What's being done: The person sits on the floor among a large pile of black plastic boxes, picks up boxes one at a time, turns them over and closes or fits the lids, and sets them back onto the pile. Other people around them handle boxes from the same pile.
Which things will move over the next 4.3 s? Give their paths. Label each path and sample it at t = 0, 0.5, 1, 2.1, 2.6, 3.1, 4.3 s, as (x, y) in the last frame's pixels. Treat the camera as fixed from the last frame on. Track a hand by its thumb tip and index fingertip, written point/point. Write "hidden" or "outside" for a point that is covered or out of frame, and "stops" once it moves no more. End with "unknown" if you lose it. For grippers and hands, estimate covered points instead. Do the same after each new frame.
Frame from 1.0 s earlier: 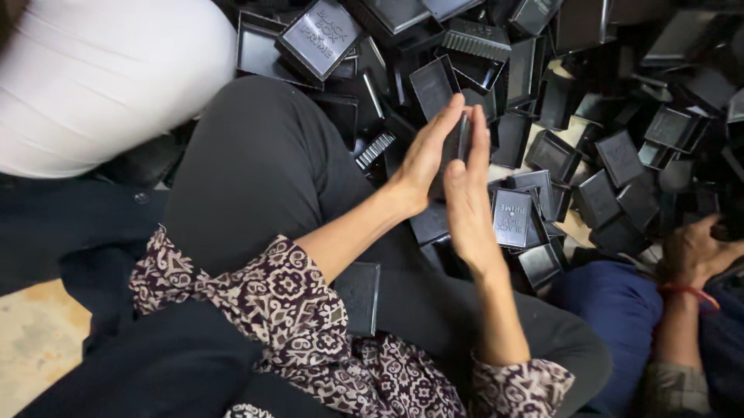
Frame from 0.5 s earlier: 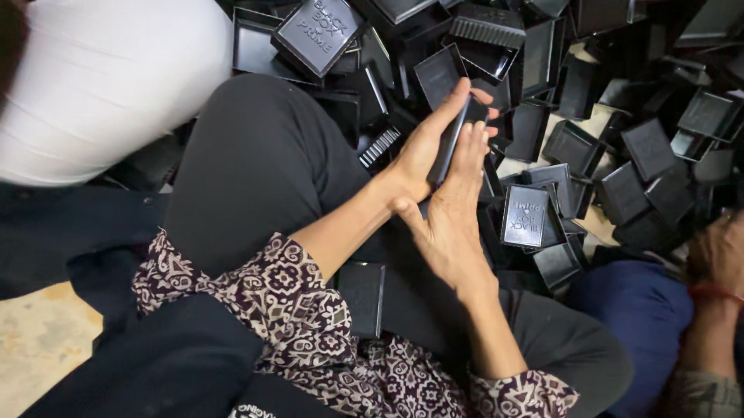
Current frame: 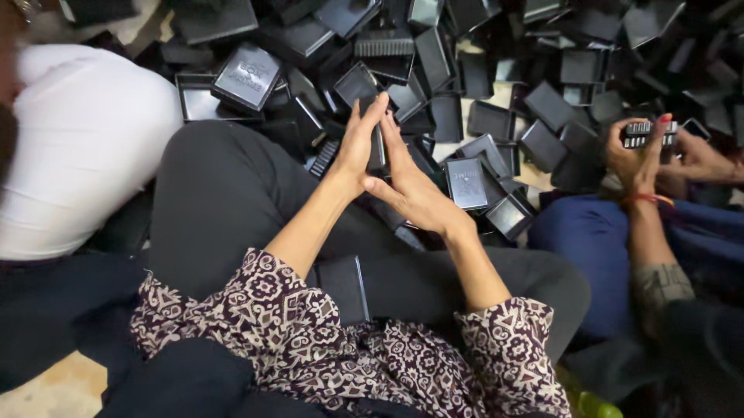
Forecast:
black plastic box with lid: (375, 145) (346, 280) (348, 264) stops
black plastic box base: hidden hidden (408, 161) (412, 173) (415, 167) (392, 144) (398, 209)
black embossed box lid: (466, 183) (466, 183) (466, 183) (418, 101) (436, 99) (409, 138) (402, 203)
left hand: (380, 99)/(383, 102) (370, 297)/(367, 264) (400, 110)/(411, 113) (416, 122)/(431, 131) (405, 101)/(440, 121) (373, 83)/(406, 85) (360, 37)/(387, 50)
right hand: (364, 186)/(389, 117) (412, 181)/(413, 161) (469, 138)/(464, 138) (422, 149)/(431, 131) (433, 121)/(455, 102) (396, 148)/(406, 110) (413, 183)/(418, 181)

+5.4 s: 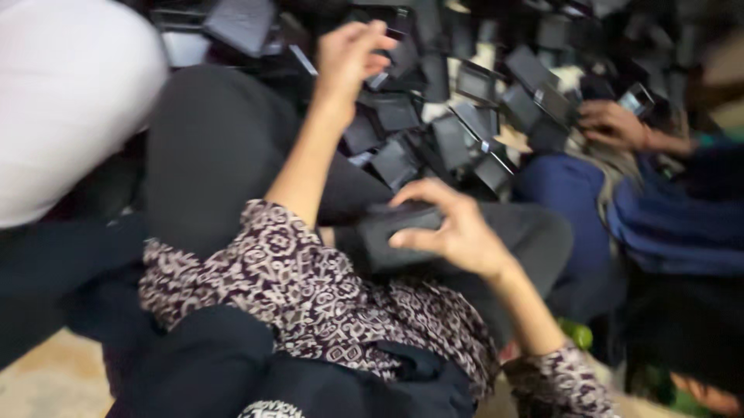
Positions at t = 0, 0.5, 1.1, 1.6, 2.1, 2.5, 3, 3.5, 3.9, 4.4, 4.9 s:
black plastic box base: (463, 33) (463, 33) (463, 33) (463, 33) (475, 76) (453, 79) (411, 81) (399, 90) (395, 91) (398, 89) (371, 85)
black plastic box lid: (474, 80) (474, 80) (474, 80) (474, 80) (472, 84) (470, 86) (468, 89) (419, 79) (407, 90) (407, 89) (381, 85)
right hand: (402, 243)/(405, 208) (623, 261)/(651, 220) (549, 176)/(558, 143) (507, 106)/(505, 93) (479, 88)/(479, 82) (457, 72)/(460, 62) (470, 83)/(467, 66) (419, 82)/(430, 69) (402, 91)/(412, 67) (403, 88)/(411, 70) (351, 138)/(383, 68)

